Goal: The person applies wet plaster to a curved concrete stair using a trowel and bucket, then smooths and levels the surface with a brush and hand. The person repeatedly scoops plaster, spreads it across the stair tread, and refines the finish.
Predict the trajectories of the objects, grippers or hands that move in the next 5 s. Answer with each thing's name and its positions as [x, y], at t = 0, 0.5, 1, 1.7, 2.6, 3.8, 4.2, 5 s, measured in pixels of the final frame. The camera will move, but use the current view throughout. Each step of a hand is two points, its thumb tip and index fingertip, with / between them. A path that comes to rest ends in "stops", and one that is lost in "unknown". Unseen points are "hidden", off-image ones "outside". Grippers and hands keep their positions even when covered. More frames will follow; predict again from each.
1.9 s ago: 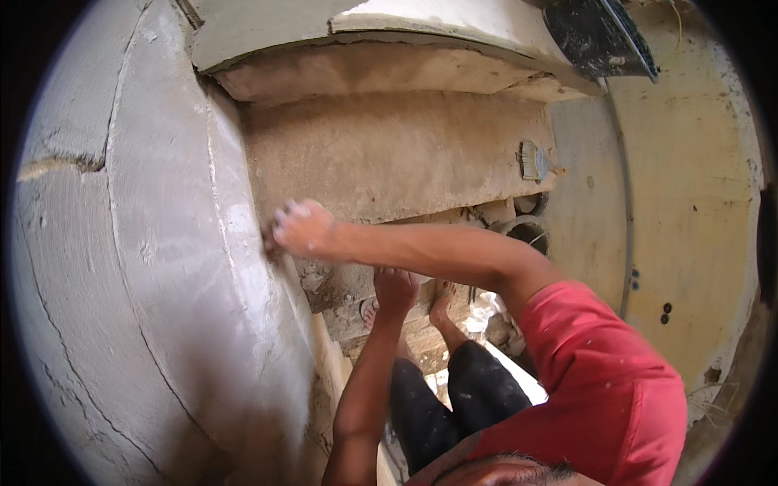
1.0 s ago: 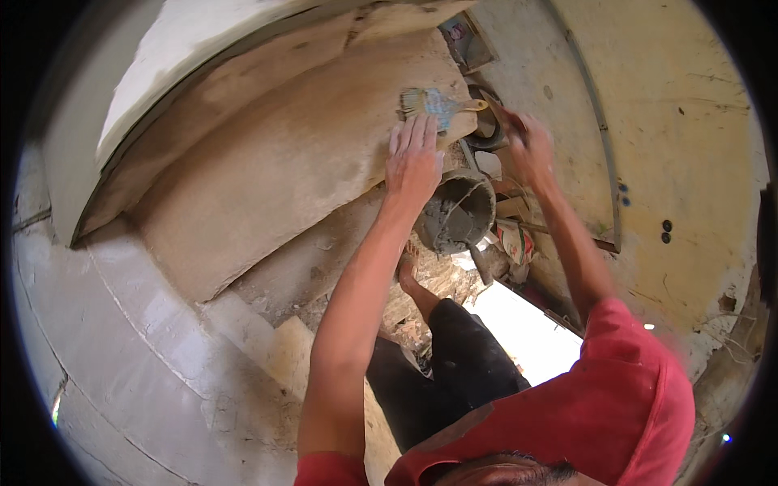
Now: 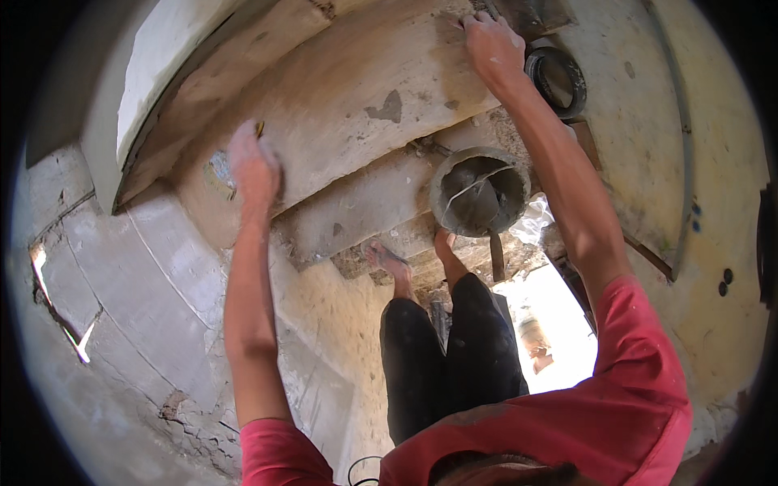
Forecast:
red plastic scraper: [466, 21] [425, 2] [337, 65] [329, 186] [356, 173] [259, 194] [264, 247] [369, 116]
left hand: [264, 141]/[252, 122] [308, 120]/[291, 94] [311, 122]/[293, 95] unknown
right hand: [468, 36]/[465, 25] [435, 31]/[436, 29] [369, 71]/[364, 65] [358, 174]/[357, 164] [384, 180]/[377, 170] [288, 181]/[288, 173] [290, 227]/[289, 217] [419, 72]/[418, 62]

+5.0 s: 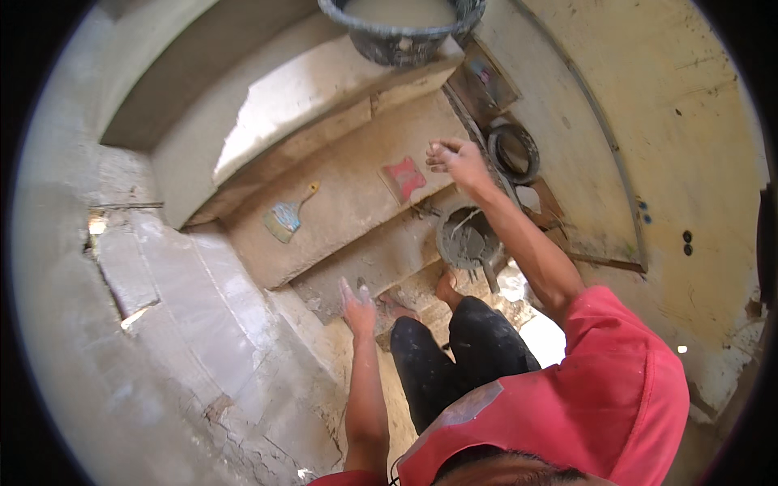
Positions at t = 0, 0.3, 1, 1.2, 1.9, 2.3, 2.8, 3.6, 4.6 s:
left hand: [364, 289]/[340, 279] [387, 183]/[386, 174] [380, 88]/[395, 71] [384, 95]/[390, 80] [305, 104]/[309, 83] [267, 221]/[272, 209] [286, 152]/[298, 139] [298, 190]/[311, 179] [328, 176]/[341, 169]
right hand: [434, 148]/[431, 144] outside [405, 48]/[395, 63] [396, 23]/[391, 32] [293, 74]/[288, 92] outside [279, 32]/[289, 46] [417, 4]/[413, 12] [411, 7]/[413, 16]

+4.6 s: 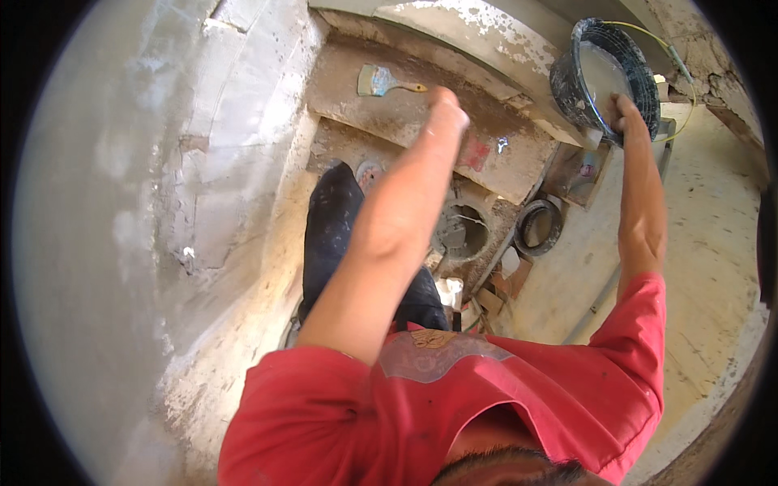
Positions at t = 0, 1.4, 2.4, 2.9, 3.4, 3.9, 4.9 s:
left hand: [440, 95]/[449, 101] [550, 109]/[559, 119] [419, 55]/[435, 59] [422, 74]/[433, 75] [285, 37]/[299, 45] [366, 90]/[379, 99] [337, 100]/[341, 107]
right hand: [610, 89]/[603, 94] [612, 105]/[611, 102] [572, 42]/[572, 49] [579, 29]/[567, 34] outside [620, 88]/[614, 86] [611, 93]/[602, 94]

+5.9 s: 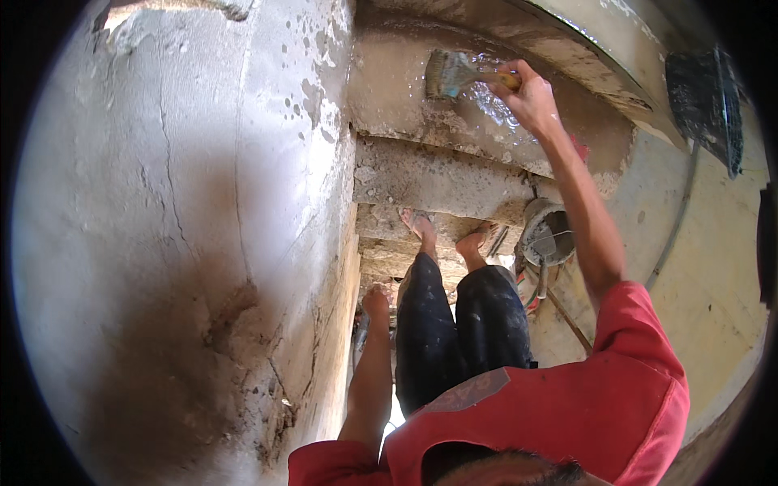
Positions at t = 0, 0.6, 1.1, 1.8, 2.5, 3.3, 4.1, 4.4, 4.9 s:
blue paintbrush with yellow handle: [459, 77] [545, 102] [634, 178] [606, 162] [604, 161] [609, 166] [614, 177] [613, 175] [515, 136]
red plastic scraper: [580, 151] [580, 151] [580, 151] [580, 151] [580, 151] hidden [545, 120] [526, 101] [382, 88]
left hand: [378, 285]/[379, 285] [406, 210]/[408, 208] [549, 169]/[542, 175] [544, 162]/[531, 146] [562, 163]/[559, 152] [552, 146]/[561, 118] [513, 113]/[510, 105] [499, 107]/[488, 99] [363, 99]/[357, 104]
right hand: [486, 87]/[494, 72] [529, 100]/[530, 93] [622, 174]/[627, 168] [594, 162]/[598, 153] [608, 161]/[612, 153] [604, 171]/[610, 164] [599, 172]/[604, 165] [600, 171]/[605, 165] [485, 131]/[486, 117]

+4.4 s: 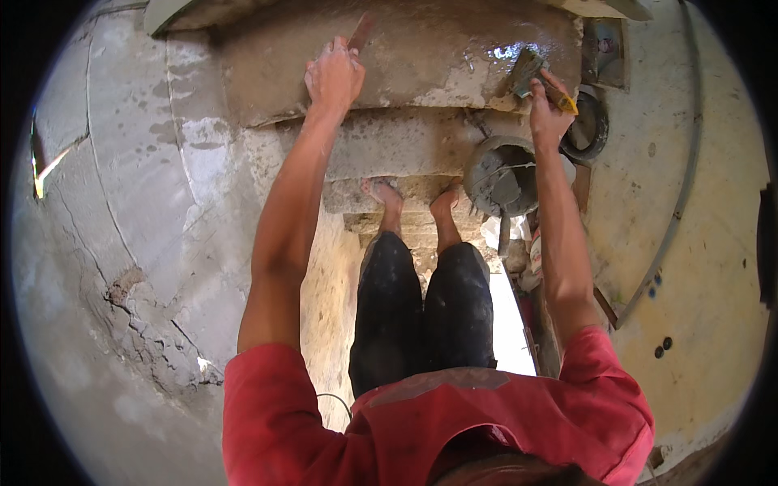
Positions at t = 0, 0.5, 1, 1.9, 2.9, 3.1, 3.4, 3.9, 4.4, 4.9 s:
blue paintbrush with yellow handle: [532, 75] [320, 76] [465, 65] [474, 75] [548, 72] [607, 115] [637, 147] [522, 94] [567, 91] [539, 68]
red plastic scraper: [361, 33] [233, 90] [230, 110] [316, 91] [369, 74] [409, 64] [437, 50] [429, 51] [437, 43] [440, 42]
left hand: [352, 52]/[343, 49] [233, 102]/[238, 106] [230, 126]/[235, 125] [300, 103]/[304, 97] [338, 83]/[345, 82] [373, 69]/[379, 70] [401, 53]/[403, 52] [397, 58]/[396, 56] [427, 70]/[414, 47] [431, 58]/[426, 58]
right hand: [535, 81]/[542, 73] [318, 85]/[318, 70] [448, 67]/[454, 54] [469, 89]/[474, 73] [546, 75]/[547, 64] [606, 118]/[610, 111] [631, 152]/[639, 149] [532, 111]/[533, 98] [572, 119]/[572, 102] unknown

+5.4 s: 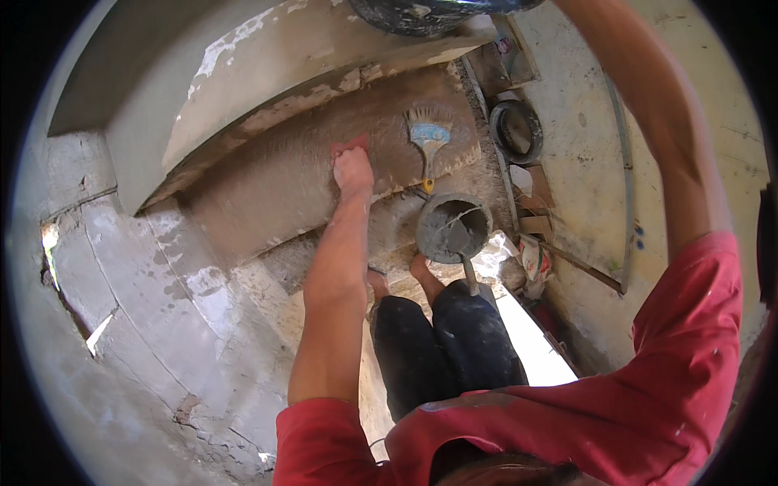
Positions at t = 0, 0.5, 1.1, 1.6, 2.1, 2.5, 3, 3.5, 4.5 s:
blue paintbrush with yellow handle: [429, 136] [429, 136] [432, 124] [478, 142] [494, 88] outside outside [183, 241] [259, 146]
red plastic scraper: [351, 149] [352, 148] [356, 150] [355, 147] [354, 147] [353, 148] [346, 148] [322, 178] [322, 178]
left hand: [357, 158]/[358, 160] [360, 156]/[361, 153] [355, 163]/[353, 163] [350, 156]/[347, 158] [354, 158]/[350, 157] [360, 158]/[356, 157] [372, 147]/[368, 143] [373, 241]/[356, 226] [198, 202]/[192, 200]
right hand: outside [410, 99]/[395, 98] [437, 154]/[427, 143] [468, 149]/[466, 136] [493, 92]/[494, 82] [654, 27]/outside outside [223, 230]/[204, 239] [291, 153]/[272, 156]

